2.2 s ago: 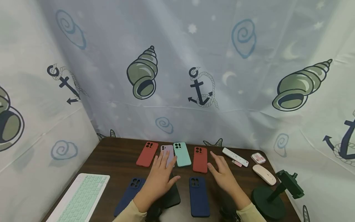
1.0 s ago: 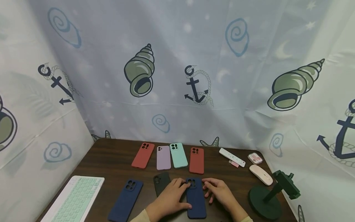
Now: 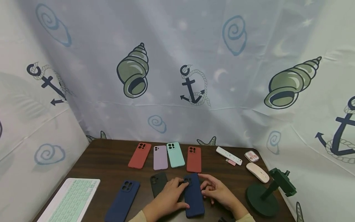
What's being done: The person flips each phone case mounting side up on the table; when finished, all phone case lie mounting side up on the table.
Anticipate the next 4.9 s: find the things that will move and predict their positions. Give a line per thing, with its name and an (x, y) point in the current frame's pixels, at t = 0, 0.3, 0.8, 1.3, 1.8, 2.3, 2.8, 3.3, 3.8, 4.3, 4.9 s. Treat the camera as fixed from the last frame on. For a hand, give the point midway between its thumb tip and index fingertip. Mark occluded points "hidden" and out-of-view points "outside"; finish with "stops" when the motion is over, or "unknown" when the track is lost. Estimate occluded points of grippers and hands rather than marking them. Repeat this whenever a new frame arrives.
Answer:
black phone case: (159, 185) (159, 185) (159, 185) (159, 185) (159, 185) (159, 185) (159, 185) (159, 185) (159, 185) (159, 185) (164, 196)
left hand: (186, 193) (188, 194) (193, 194) (193, 194) (189, 188) (186, 190) (185, 192) (187, 193) (180, 185) (157, 174) (153, 180)
right hand: (196, 182) (196, 182) (193, 182) (193, 183) (194, 184) (195, 183) (196, 182) (197, 180) (193, 176) (169, 175) (163, 176)

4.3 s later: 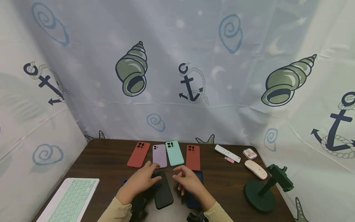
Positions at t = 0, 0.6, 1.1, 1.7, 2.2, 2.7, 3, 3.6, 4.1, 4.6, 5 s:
left hand: (157, 172) (152, 178) (154, 178) (156, 176) (160, 168) (162, 169) (161, 169) (159, 170) (153, 172) (153, 177) (155, 175)
right hand: (169, 173) (162, 174) (162, 176) (163, 174) (161, 171) (161, 173) (159, 179) (160, 180) (162, 179) (165, 176) (166, 176)

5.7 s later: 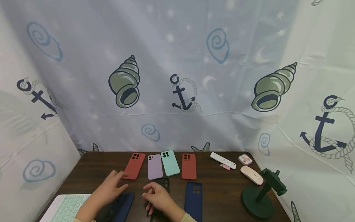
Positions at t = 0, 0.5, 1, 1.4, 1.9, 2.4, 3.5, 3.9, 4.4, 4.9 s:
navy blue phone case: (122, 208) (122, 209) (127, 207) (128, 206) stops
left hand: (125, 181) (124, 191) (126, 190) (128, 191) (133, 191) (133, 186) (122, 181) (119, 185) (121, 189) (122, 185)
right hand: (138, 193) (133, 198) (132, 199) (133, 197) (133, 196) (134, 195) (132, 202) stops

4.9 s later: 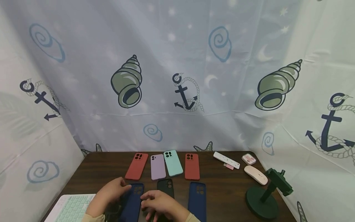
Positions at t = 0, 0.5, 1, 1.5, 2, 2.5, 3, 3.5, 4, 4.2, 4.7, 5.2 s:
left hand: (125, 186) (129, 168) (130, 169) (130, 170) (133, 170) (134, 171) (133, 166) (129, 164) (127, 166) (126, 167) (127, 169) (133, 162)
right hand: (136, 201) (137, 171) (140, 167) (140, 168) (140, 166) (139, 165) (140, 168) (140, 169) (139, 169) (140, 169) (139, 169) (142, 163)

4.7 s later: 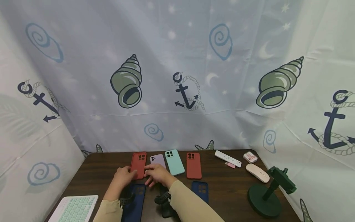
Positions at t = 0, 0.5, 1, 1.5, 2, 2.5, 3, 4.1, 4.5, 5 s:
left hand: (129, 169) (135, 162) (149, 164) (152, 170) (152, 172) (152, 171) (152, 169) (154, 163) (151, 163) (146, 166)
right hand: (141, 169) (143, 163) (159, 164) (162, 167) (161, 168) (162, 169) (161, 165) (160, 166) stops

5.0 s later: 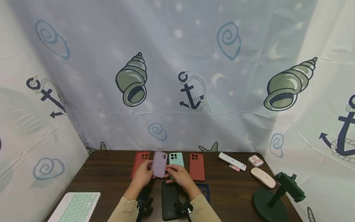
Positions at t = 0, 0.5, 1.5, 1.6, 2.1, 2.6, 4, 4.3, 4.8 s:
left hand: (149, 166) (151, 169) (165, 165) (167, 165) (171, 169) (172, 171) (176, 165) stops
right hand: (162, 167) (162, 167) (176, 161) (178, 161) (179, 165) (178, 165) (178, 161) (177, 161) (177, 163)

